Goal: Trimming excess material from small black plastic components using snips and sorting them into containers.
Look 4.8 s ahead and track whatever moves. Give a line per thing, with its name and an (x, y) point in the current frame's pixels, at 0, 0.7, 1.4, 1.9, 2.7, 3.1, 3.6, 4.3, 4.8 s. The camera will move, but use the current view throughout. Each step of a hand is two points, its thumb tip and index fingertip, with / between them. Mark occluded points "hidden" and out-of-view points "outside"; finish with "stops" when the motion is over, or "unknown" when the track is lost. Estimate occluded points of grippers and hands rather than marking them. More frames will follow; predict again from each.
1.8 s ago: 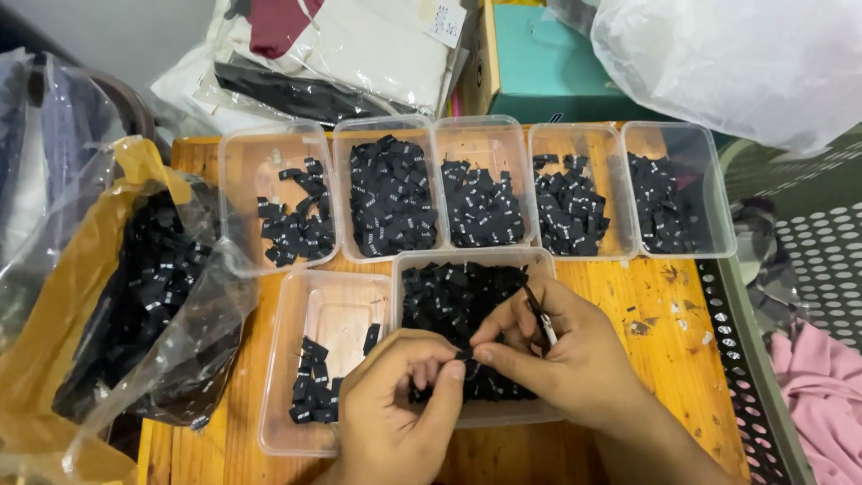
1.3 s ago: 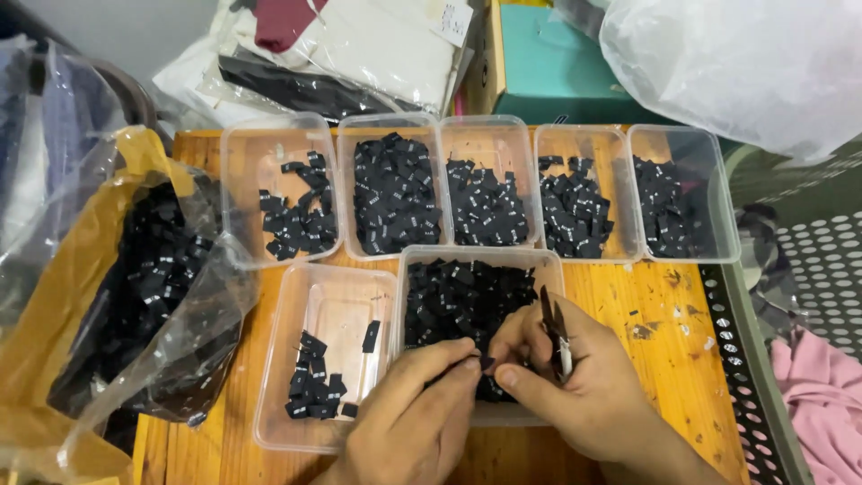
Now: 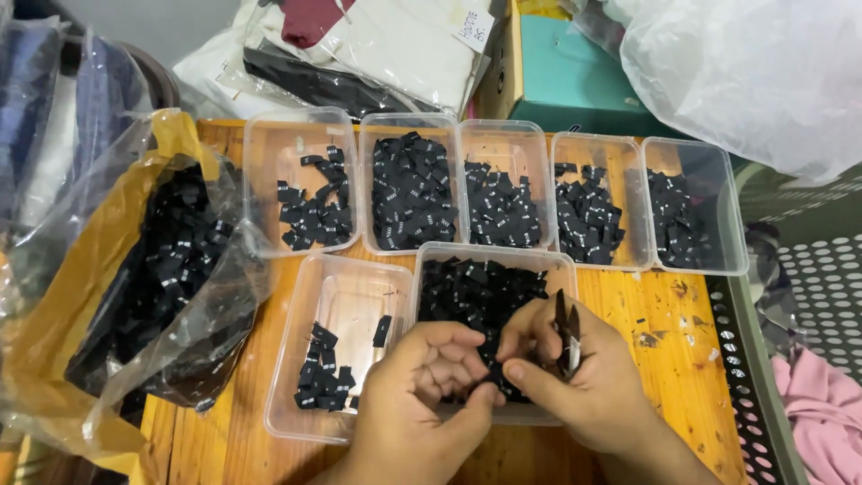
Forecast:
metal thread snips: (568, 342) (563, 341) (565, 337) (496, 348) (478, 365) stops
small black tag with white print: (494, 373) (489, 368) (486, 360) (444, 340) (445, 344) (448, 345) (450, 346) (449, 349) (449, 353)
left hand: (493, 388)/(483, 345) (484, 373)/(473, 352) (486, 369)/(485, 357) (443, 345)/(443, 350) (440, 347)/(441, 347) (442, 348)/(440, 349) (444, 352)/(440, 350) (445, 354)/(445, 351) (445, 357)/(450, 360)
right hand: (506, 361)/(552, 358) (506, 366)/(546, 360) (499, 360)/(546, 357) (505, 357)/(476, 364) (480, 380)/(467, 375) (482, 378)/(471, 377) (480, 382)/(473, 386) stops

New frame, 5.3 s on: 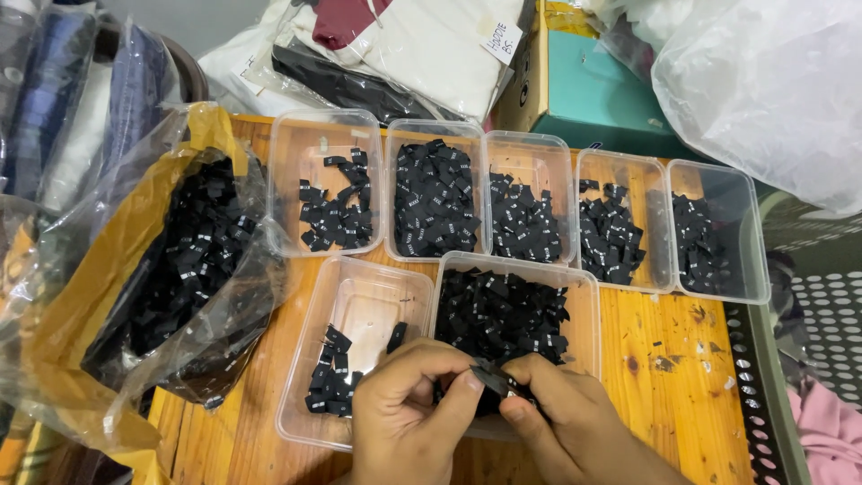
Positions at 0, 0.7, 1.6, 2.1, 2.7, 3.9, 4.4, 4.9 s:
metal thread snips: (505, 385) (504, 386) (551, 359) (565, 361) (573, 365) (553, 383) (562, 370) (558, 360)
small black tag with white print: (480, 366) (480, 367) (502, 366) (518, 383) (509, 385) (504, 394) (507, 380) (507, 374)
left hand: (476, 371)/(479, 378) (474, 371)/(477, 378) (505, 388)/(501, 347) (515, 405)/(511, 358) (506, 398)/(500, 367) (503, 404)/(487, 339) (510, 395)/(507, 363) (507, 390)/(508, 366)
right hand: (508, 401)/(502, 397) (506, 403)/(501, 395) (536, 378)/(517, 362) (532, 365)/(535, 377) (540, 379)/(526, 357) (514, 396)/(515, 388) (521, 380)/(521, 388) (520, 371)/(518, 382)

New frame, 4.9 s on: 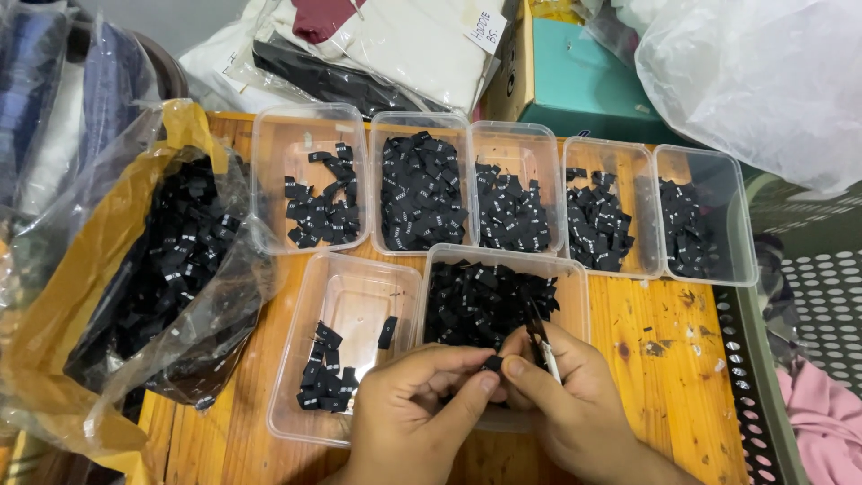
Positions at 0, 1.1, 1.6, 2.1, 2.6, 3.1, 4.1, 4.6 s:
metal thread snips: (544, 348) (505, 352) (499, 368) stops
small black tag with white print: (493, 364) (471, 348) (465, 352) stops
left hand: (493, 379)/(494, 356) (466, 355)/(463, 337) (462, 360)/(465, 347) (465, 367)/(467, 353) stops
right hand: (507, 360)/(505, 371) (520, 360)/(489, 367) (504, 384)/(492, 379) stops

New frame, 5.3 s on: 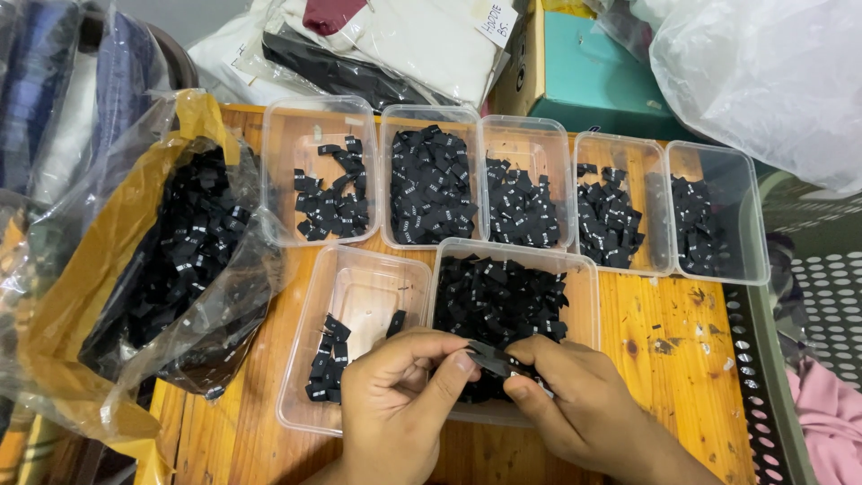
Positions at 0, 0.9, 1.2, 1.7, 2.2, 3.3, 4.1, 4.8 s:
metal thread snips: (508, 365) (507, 365) (507, 365) (507, 367) (505, 368) (507, 370) (507, 370) (544, 336)
right hand: (512, 384)/(507, 374) (512, 382)/(507, 374) (510, 382)/(507, 375) (510, 384)/(508, 377) (509, 387)/(506, 377) (508, 389)/(507, 374) (506, 389)/(508, 373) (550, 355)/(539, 344)

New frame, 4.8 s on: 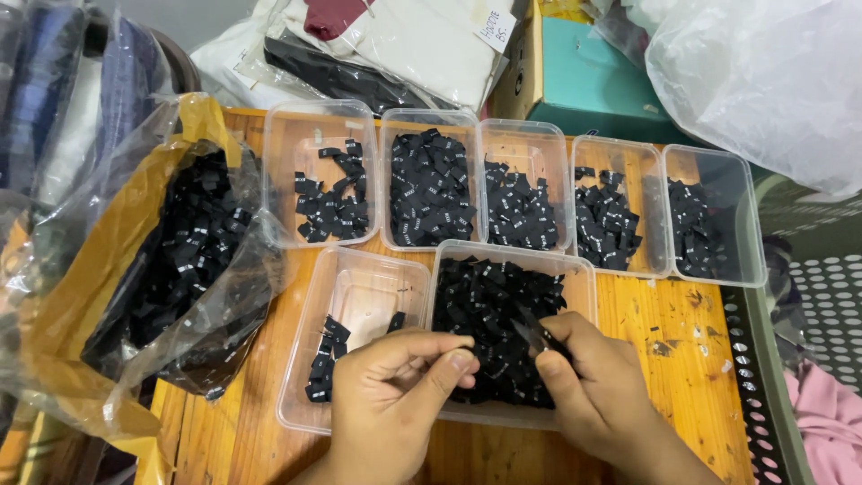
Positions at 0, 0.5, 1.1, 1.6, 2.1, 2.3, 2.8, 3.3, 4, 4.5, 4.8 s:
metal thread snips: (541, 337) (557, 312) (562, 336) (539, 238) (518, 213) (536, 295) (509, 345) (557, 322) (567, 338) (561, 357) (565, 344)
small black tag with white print: (470, 349) (468, 347) (476, 348) (485, 241) hidden hidden hidden hidden hidden hidden hidden
left hand: (466, 356)/(468, 342) (465, 351)/(457, 342) (474, 362)/(462, 325) (449, 359)/(433, 317) (400, 372)/(397, 331) (380, 379)/(383, 338) (390, 376)/(402, 346) (471, 364)/(480, 347) (464, 352)/(465, 342) (474, 375)/(469, 374) (464, 364)/(471, 356)
right hand: (547, 355)/(536, 344) (571, 335)/(541, 334) (528, 331)/(501, 335) (500, 240)/(503, 245) (497, 218)/(480, 192) (502, 307)/(489, 299) (497, 355)/(499, 340) (496, 341)/(497, 341) (504, 353)/(509, 344) (500, 372)/(495, 366) (507, 359)/(506, 366)

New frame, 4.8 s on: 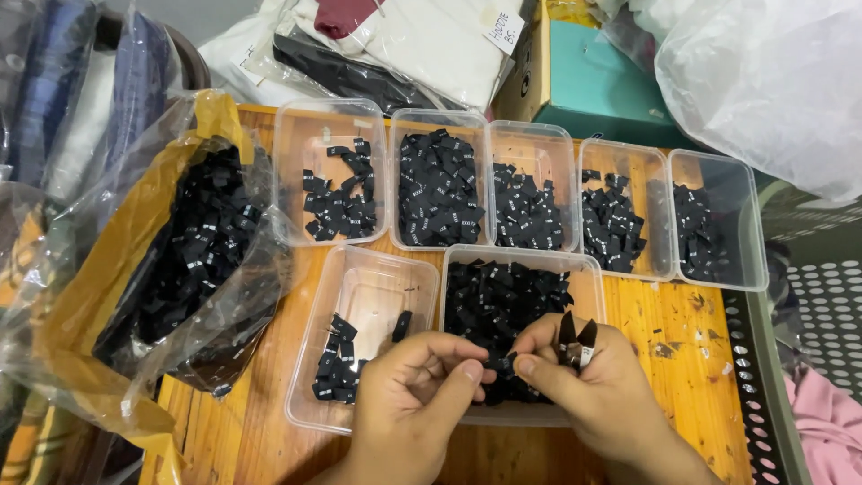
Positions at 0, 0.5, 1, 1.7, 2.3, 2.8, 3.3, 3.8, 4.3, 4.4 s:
metal thread snips: (576, 345) (575, 347) (565, 366) (573, 345) (569, 353) (558, 322) (513, 216) (537, 346) (503, 355) (505, 354)
small black tag with white print: (502, 364) (502, 358) (484, 381) (505, 357) (500, 367) (492, 337) hidden hidden hidden hidden
left hand: (477, 364)/(485, 356) (507, 386)/(500, 348) (492, 388)/(479, 332) (506, 399)/(496, 353) (487, 370)/(488, 371) (463, 353)/(461, 331) (414, 337)/(412, 325) (401, 343)/(389, 326) (404, 344)/(395, 327) (409, 343)/(401, 329)
right hand: (518, 359)/(517, 367) (520, 360)/(519, 362) (507, 380)/(502, 371) (521, 354)/(518, 371) (526, 356)/(506, 367) (500, 334)/(505, 352) (495, 217)/(491, 200) (528, 361)/(501, 344) (497, 366)/(487, 350) (505, 365)/(491, 349)

